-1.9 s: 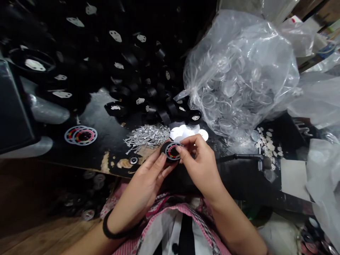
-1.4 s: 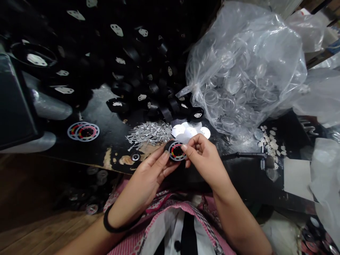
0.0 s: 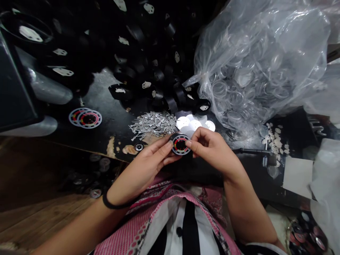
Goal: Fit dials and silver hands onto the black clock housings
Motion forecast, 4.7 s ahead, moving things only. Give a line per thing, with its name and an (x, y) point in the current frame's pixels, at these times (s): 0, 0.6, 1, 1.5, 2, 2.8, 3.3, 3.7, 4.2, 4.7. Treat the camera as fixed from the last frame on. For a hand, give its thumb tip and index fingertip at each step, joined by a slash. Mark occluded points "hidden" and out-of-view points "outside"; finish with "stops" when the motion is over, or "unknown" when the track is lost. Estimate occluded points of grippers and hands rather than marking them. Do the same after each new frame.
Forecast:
black round clock housing: (180, 144) (181, 146) (183, 152) (127, 128) (133, 129) (156, 136) (164, 140) (183, 143) (180, 145) (177, 146)
round colourful dial: (181, 145) (182, 148) (183, 153) (126, 128) (133, 130) (155, 137) (164, 141) (182, 144) (181, 148) (177, 147)
small silver clock hand: hidden hidden hidden hidden hidden hidden (183, 144) (185, 146) (182, 151) (177, 148)
left hand: (174, 141)/(180, 136) (182, 147)/(183, 138) (188, 154)/(188, 142) (133, 129)/(129, 128) (137, 132)/(134, 123) (157, 138)/(162, 136) (164, 139)/(166, 126) (185, 146)/(184, 135) (183, 150)/(182, 140) (176, 146)/(177, 137)
right hand: (183, 142)/(193, 146) (186, 145)/(195, 150) (189, 148)/(191, 145) (191, 138)/(186, 135) (169, 136)/(173, 136) (173, 139)/(173, 142) (185, 144)/(186, 149) (189, 147)/(189, 150) (187, 151)/(190, 159) (208, 153)/(214, 165)

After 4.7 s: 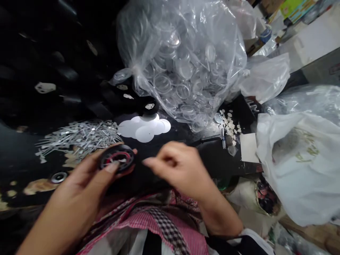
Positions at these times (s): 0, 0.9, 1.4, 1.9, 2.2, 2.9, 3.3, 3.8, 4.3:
black round clock housing: (117, 159) (149, 162) (152, 160) (146, 154) (141, 152) (138, 151) (133, 153) (139, 131) (144, 136)
round colourful dial: (117, 160) (149, 162) (152, 160) (146, 154) (141, 153) (138, 151) (133, 153) (139, 131) (144, 136)
small silver clock hand: (118, 161) (148, 162) (152, 160) (145, 154) (141, 153) (137, 151) (133, 154) (138, 131) (144, 135)
clear round plastic cover: hidden hidden hidden hidden hidden hidden (190, 110) (165, 128) (162, 128)
small metal punch tool: (223, 139) (158, 158) (186, 151) (225, 140) stops
left hand: (114, 159)/(117, 148) (146, 157)/(154, 155) (146, 159)/(154, 155) (137, 148)/(147, 149) (137, 148)/(143, 142) (130, 150)/(135, 143) (133, 150)/(136, 150) (127, 125)/(144, 124) (134, 132)/(146, 130)
right hand: (151, 157)/(163, 168) (154, 164)/(143, 181) (198, 146)/(194, 155) (225, 136)/(220, 132) (148, 154)/(147, 155) (166, 126)/(165, 127) (187, 112)/(186, 110) (164, 131)/(164, 126) (171, 122)/(167, 115)

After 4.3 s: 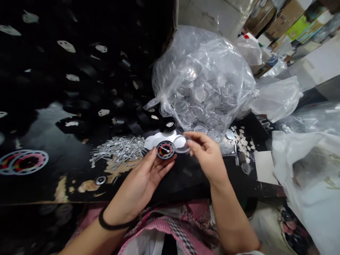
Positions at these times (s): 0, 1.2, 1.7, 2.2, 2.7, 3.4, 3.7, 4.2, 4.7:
black round clock housing: (165, 150) (169, 166) hidden hidden hidden hidden hidden hidden hidden
black round clock housing: (71, 125) (71, 125) (71, 125) (66, 136) (143, 173) (138, 161) (146, 161) (151, 174) (93, 181)
round colourful dial: (165, 150) (169, 169) hidden hidden hidden hidden hidden hidden hidden
round colourful dial: hidden hidden hidden hidden hidden (155, 159) (147, 161) (149, 177) (90, 182)
clear round plastic cover: (181, 144) (169, 168) hidden hidden hidden hidden hidden hidden hidden
left hand: (158, 147)/(167, 145) (174, 170)/(174, 151) (58, 231)/(52, 202) (86, 139)/(52, 113) (137, 177)/(141, 161) (126, 153)/(142, 148) (139, 159)/(147, 153) (152, 174)/(153, 164) (95, 178)/(97, 173)
right hand: (188, 139)/(185, 133) (178, 142)/(173, 156) (150, 155)/(148, 161) (139, 164)/(138, 170) (157, 154)/(160, 146) (155, 159)/(154, 156) (152, 155)/(156, 157) (154, 171)/(155, 164) (132, 164)/(135, 163)

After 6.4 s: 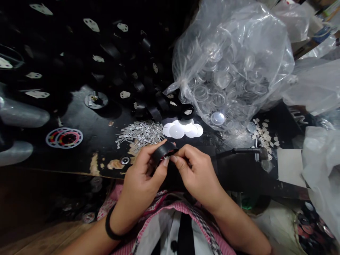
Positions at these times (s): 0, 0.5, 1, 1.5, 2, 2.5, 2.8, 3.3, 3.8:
black round clock housing: (164, 152) (164, 150) (190, 160) (188, 159) (188, 160) (189, 160) (187, 156) (187, 149) (181, 149)
round colourful dial: (166, 157) (164, 152) (190, 160) (188, 159) (188, 160) (189, 162) (187, 156) (187, 149) (181, 149)
small silver clock hand: (168, 157) (165, 153) (190, 159) hidden hidden hidden (186, 156) (187, 149) (180, 148)
small metal punch tool: (257, 152) (257, 152) (219, 155) (194, 162) (220, 157) (242, 153) (253, 151) (266, 149) (266, 149)
left hand: (170, 157)/(167, 143) (168, 154)/(166, 142) (184, 154)/(191, 157) (187, 152)/(192, 155) unknown
right hand: (173, 156)/(178, 166) (199, 155)/(204, 164) (237, 149)/(235, 148) (199, 165)/(191, 177) (188, 165)/(184, 176) (200, 159)/(193, 168) (266, 144)/(255, 140) (206, 152)/(200, 150) (183, 149)/(183, 151)

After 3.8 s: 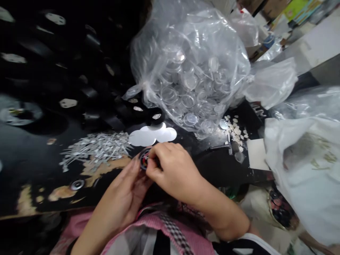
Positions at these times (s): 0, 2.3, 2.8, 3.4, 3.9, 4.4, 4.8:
black round clock housing: (156, 116) (156, 116) (156, 116) (166, 135) (149, 161) (125, 161) (128, 157)
long thin black tool: (218, 147) (222, 149) (221, 137) (222, 140) (217, 139) stops
right hand: (150, 160)/(151, 162) (227, 153)/(225, 150) (226, 137)/(223, 132) (226, 143)/(224, 133) (162, 162)/(157, 149) (162, 134)/(161, 127) (159, 140)/(159, 130)

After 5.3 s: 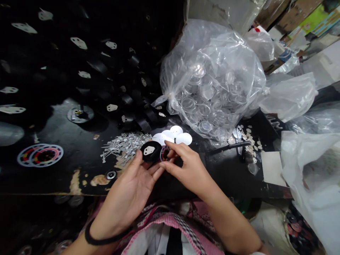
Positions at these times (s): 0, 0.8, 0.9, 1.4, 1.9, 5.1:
black round clock housing: (151, 152) (166, 159) (167, 161) (171, 163) (83, 161) (172, 155)
round colourful dial: (165, 154) (168, 162) (169, 164) (172, 164) (80, 163) (175, 157)
left hand: (145, 147)/(157, 143) (163, 160)/(164, 151) (163, 161)/(166, 152) (165, 164)/(169, 155) (88, 160)/(78, 155) (174, 159)/(171, 150)
right hand: (166, 159)/(163, 145) (171, 155)/(178, 158) (171, 157)/(178, 161) (174, 158)/(181, 162) (157, 155)/(153, 155) (179, 158)/(178, 161)

